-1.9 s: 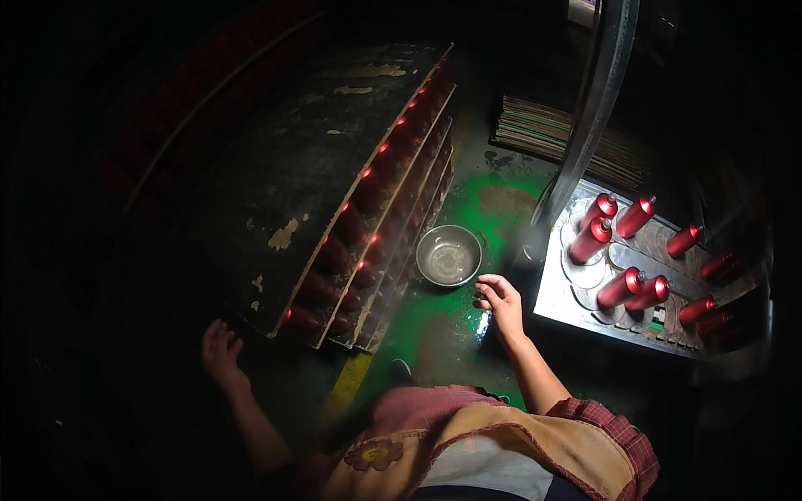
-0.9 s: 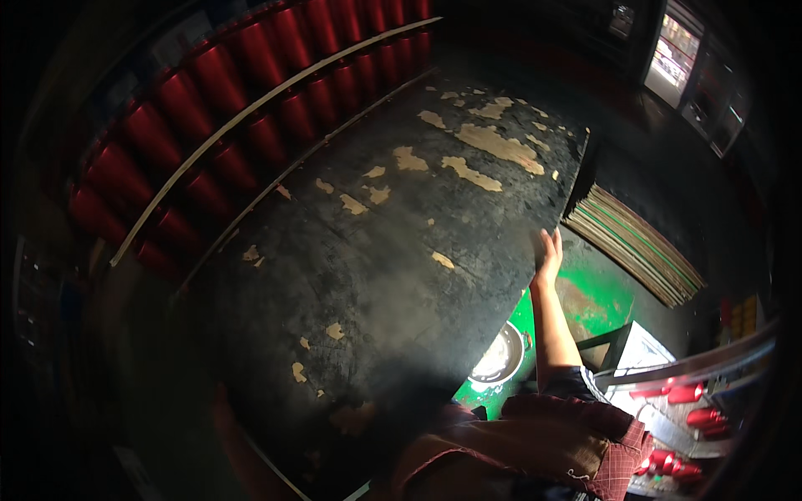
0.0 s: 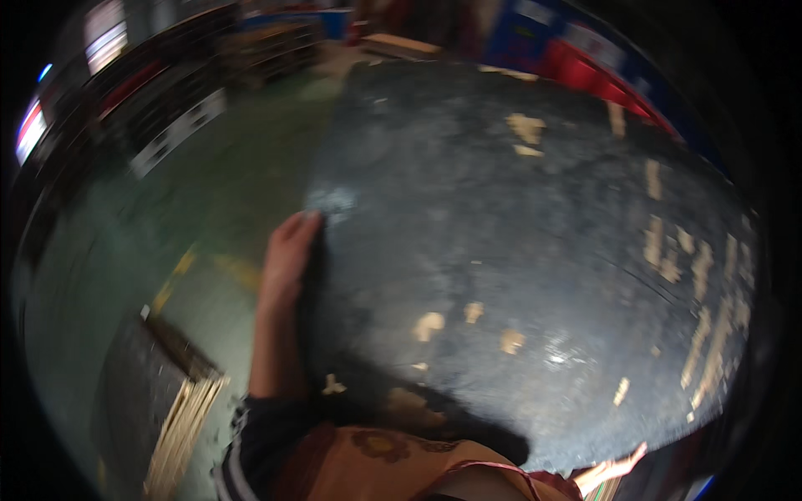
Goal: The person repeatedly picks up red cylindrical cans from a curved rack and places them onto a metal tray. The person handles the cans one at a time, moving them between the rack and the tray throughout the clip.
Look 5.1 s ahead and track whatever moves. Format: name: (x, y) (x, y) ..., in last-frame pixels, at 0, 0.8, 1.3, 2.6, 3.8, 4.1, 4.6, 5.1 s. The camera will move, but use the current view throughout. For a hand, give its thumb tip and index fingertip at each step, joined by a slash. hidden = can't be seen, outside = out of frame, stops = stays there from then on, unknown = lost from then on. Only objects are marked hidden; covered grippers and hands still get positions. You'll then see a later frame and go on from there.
large black board with peeling patches: (526, 263) (116, 408) (197, 410) (189, 424) (195, 441) stops
left hand: (312, 214)/(320, 215) (168, 492)/(173, 487) outside (172, 341)/(179, 342) (160, 381)/(165, 378) (161, 364)/(164, 360) (211, 370)/(217, 374) (309, 330)/(321, 332)
right hand: (644, 417)/(640, 406) (135, 220)/(156, 216) (152, 310)/(156, 309) (147, 333)/(152, 333) (137, 369)/(141, 366) (145, 356)/(146, 353) (184, 377)/(188, 380) (281, 458)/(291, 459)

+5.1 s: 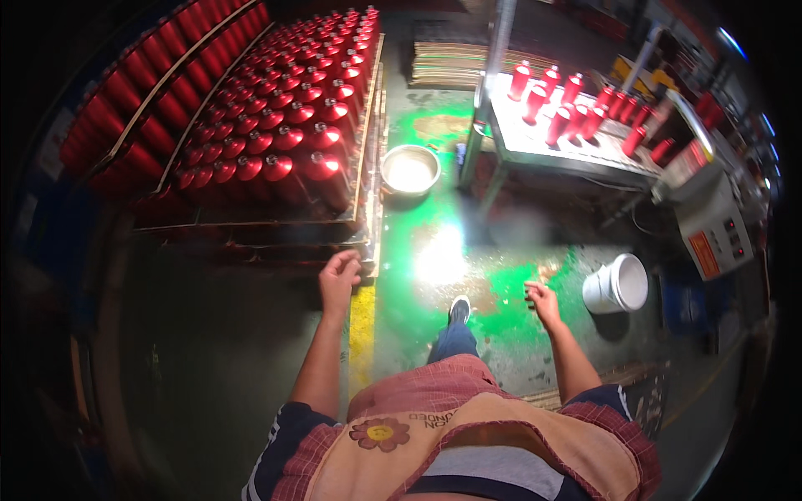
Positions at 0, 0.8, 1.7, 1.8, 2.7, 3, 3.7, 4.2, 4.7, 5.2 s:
red metal can: hidden (317, 116) (393, 68) (391, 61) (477, 76) (547, 72) (592, 71) (610, 76) stops
red metal can: (328, 178) (324, 141) (421, 57) (422, 52) (558, 125) (601, 140) (643, 85) (608, 91) (593, 80) (593, 80)
red metal can: hidden hidden hidden hidden (531, 121) (531, 121) (531, 121) (531, 121) (600, 138) (622, 135)
left hand: (355, 260)/(355, 251) (332, 172)/(322, 158) (380, 91)/(395, 87) (380, 85)/(397, 80) (425, 98)/(435, 102) (509, 89)/(506, 84) (558, 92)/(558, 86) (558, 96)/(553, 81) (565, 100)/(563, 94) (580, 97)/(574, 86)
right hand: (527, 291)/(524, 283) (331, 154)/(313, 143) (428, 56)/(417, 61) (429, 54)/(415, 58) (576, 115)/(568, 117) (618, 136)/(617, 136) (645, 86)/(648, 80) (604, 85)/(605, 79) (612, 113)/(614, 111) (631, 119)/(637, 120)

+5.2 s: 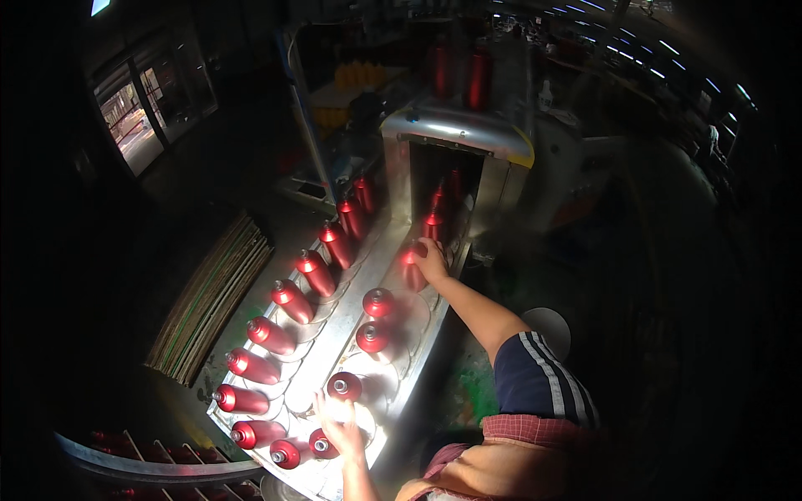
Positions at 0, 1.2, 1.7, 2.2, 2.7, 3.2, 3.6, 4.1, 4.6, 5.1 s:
red metal can: hidden hidden hidden outside outside outside outside outside (266, 355) (244, 393)
red metal can: hidden outside outside (244, 489) (231, 472) (264, 496) (373, 449) (322, 288) (343, 251) (343, 251)

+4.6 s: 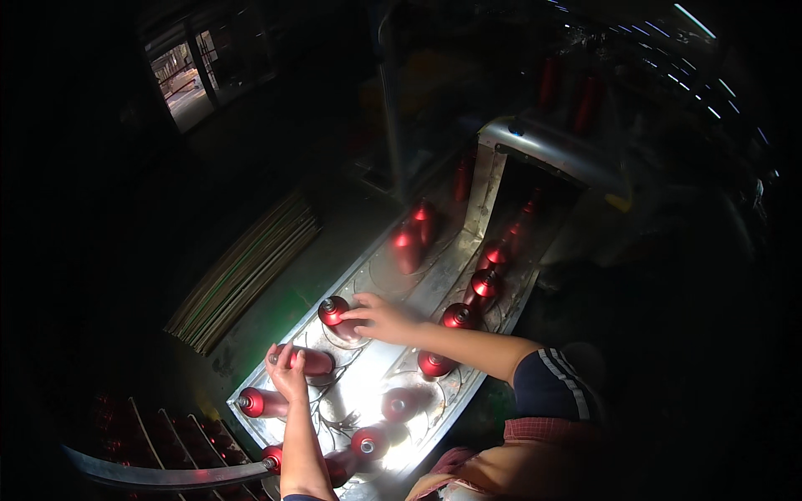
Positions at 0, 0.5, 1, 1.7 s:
red metal can: (305, 362) (281, 413) hidden hidden
left hand: (299, 356)/(289, 347) (290, 445)/(281, 435) outside unknown
right hand: (360, 330)/(344, 316) (407, 426)/(395, 419) outside unknown

